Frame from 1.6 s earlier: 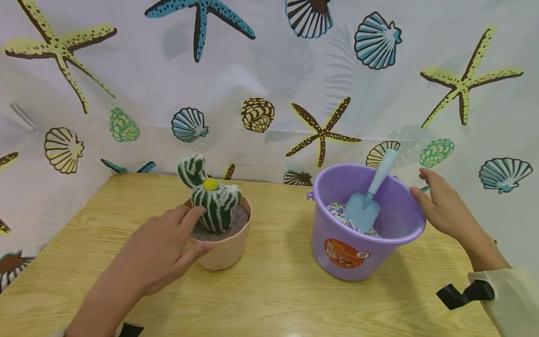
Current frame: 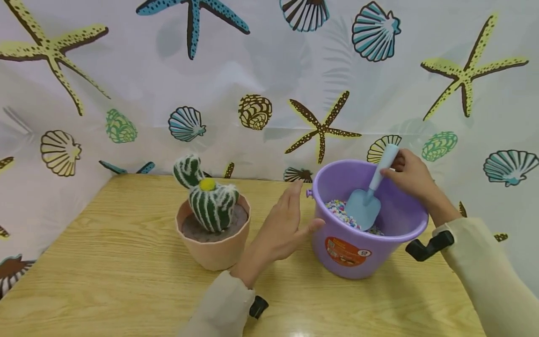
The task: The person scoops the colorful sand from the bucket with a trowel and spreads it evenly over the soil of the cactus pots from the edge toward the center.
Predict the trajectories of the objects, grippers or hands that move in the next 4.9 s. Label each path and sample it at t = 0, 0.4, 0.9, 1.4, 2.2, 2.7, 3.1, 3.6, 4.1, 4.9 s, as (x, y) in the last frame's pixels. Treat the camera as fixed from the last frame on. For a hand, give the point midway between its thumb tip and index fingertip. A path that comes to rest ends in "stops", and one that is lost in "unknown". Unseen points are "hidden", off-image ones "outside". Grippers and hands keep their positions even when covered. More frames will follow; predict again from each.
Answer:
light blue plastic trowel: (371, 191) (371, 193) (373, 195) (391, 186) (381, 195) (368, 195) (368, 197) (359, 198) (363, 196) (371, 190)
left hand: (294, 194) (305, 192) stops
right hand: (359, 164) (355, 160) (358, 159) (371, 152) (368, 159) (365, 158) (360, 166) (352, 164) (360, 165) (376, 161)

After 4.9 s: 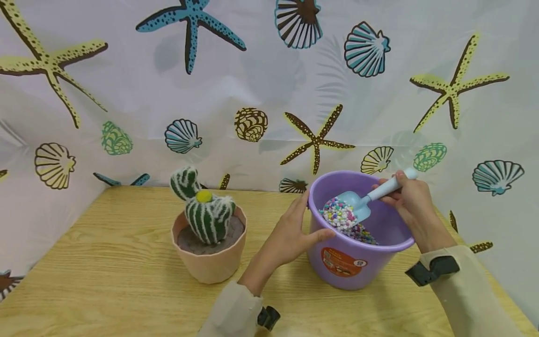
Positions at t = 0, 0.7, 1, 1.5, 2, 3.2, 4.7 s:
light blue plastic trowel: (365, 199) (368, 194) (368, 192) (367, 186) (357, 185) (319, 184) (286, 189)
left hand: (303, 203) (304, 203) (303, 202) (293, 210) (277, 220) (205, 233) (192, 219)
right hand: (369, 171) (372, 168) (372, 167) (373, 165) (366, 163) (334, 163) (301, 165)

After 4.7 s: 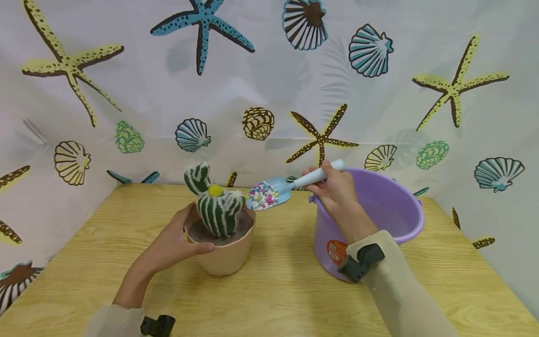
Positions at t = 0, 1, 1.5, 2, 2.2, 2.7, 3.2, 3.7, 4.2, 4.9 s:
light blue plastic trowel: (292, 185) (282, 190) (279, 192) (276, 190) (275, 189) (272, 188) (275, 188) (290, 186) (313, 187) (341, 184)
right hand: (306, 162) (291, 162) (286, 163) (280, 158) (279, 155) (273, 154) (277, 154) (298, 152) (319, 153) (348, 151)

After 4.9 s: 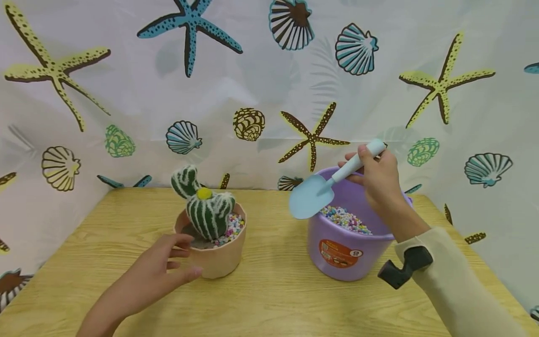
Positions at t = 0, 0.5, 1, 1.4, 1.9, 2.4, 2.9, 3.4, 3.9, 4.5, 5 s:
light blue plastic trowel: (331, 182) (346, 179) (370, 174) (376, 178) (377, 186) (377, 188) (372, 193) (373, 195) (353, 194) (361, 194) (347, 194)
left hand: (192, 243) (216, 245) (240, 237) (258, 224) (278, 213) (287, 200) (294, 199) (305, 199) stops
right hand: (337, 149) (354, 143) (375, 140) (379, 145) (371, 151) (363, 157) (353, 161) (361, 166) (350, 163) (349, 162) (341, 161)

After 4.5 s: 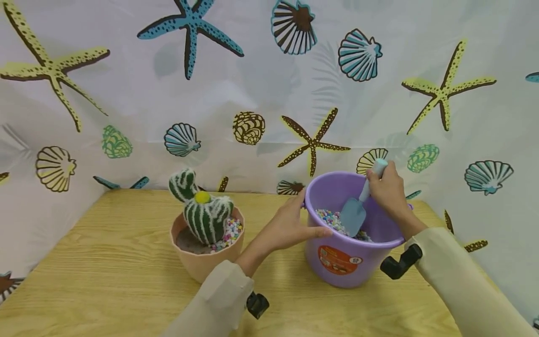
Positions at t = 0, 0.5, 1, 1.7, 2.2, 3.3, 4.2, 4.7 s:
light blue plastic trowel: (361, 200) (348, 200) (352, 204) (364, 196) (370, 193) (367, 185) (346, 180) (326, 184)
left hand: (304, 203) (306, 204) (304, 203) (300, 203) (299, 203) (276, 206) (258, 222) (248, 228)
right hand: (349, 168) (341, 166) (352, 171) (367, 169) (373, 166) (375, 163) (354, 159) (339, 160)

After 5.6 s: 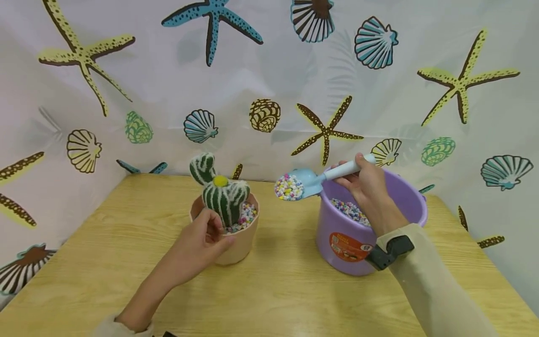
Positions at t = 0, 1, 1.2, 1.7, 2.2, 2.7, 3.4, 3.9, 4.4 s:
light blue plastic trowel: (322, 178) (302, 181) (300, 181) (300, 180) (301, 181) (301, 181) (299, 182) stops
cactus in a peach pot: (224, 220) (224, 220) (227, 218) (231, 221) (233, 222) (232, 224) (238, 224) stops
left hand: (219, 226) (196, 209) (197, 207) (205, 214) (209, 209) (210, 214) (217, 212) stops
right hand: (335, 156) (317, 157) (315, 157) (316, 157) (316, 157) (316, 157) (312, 156) (306, 155) (305, 156)

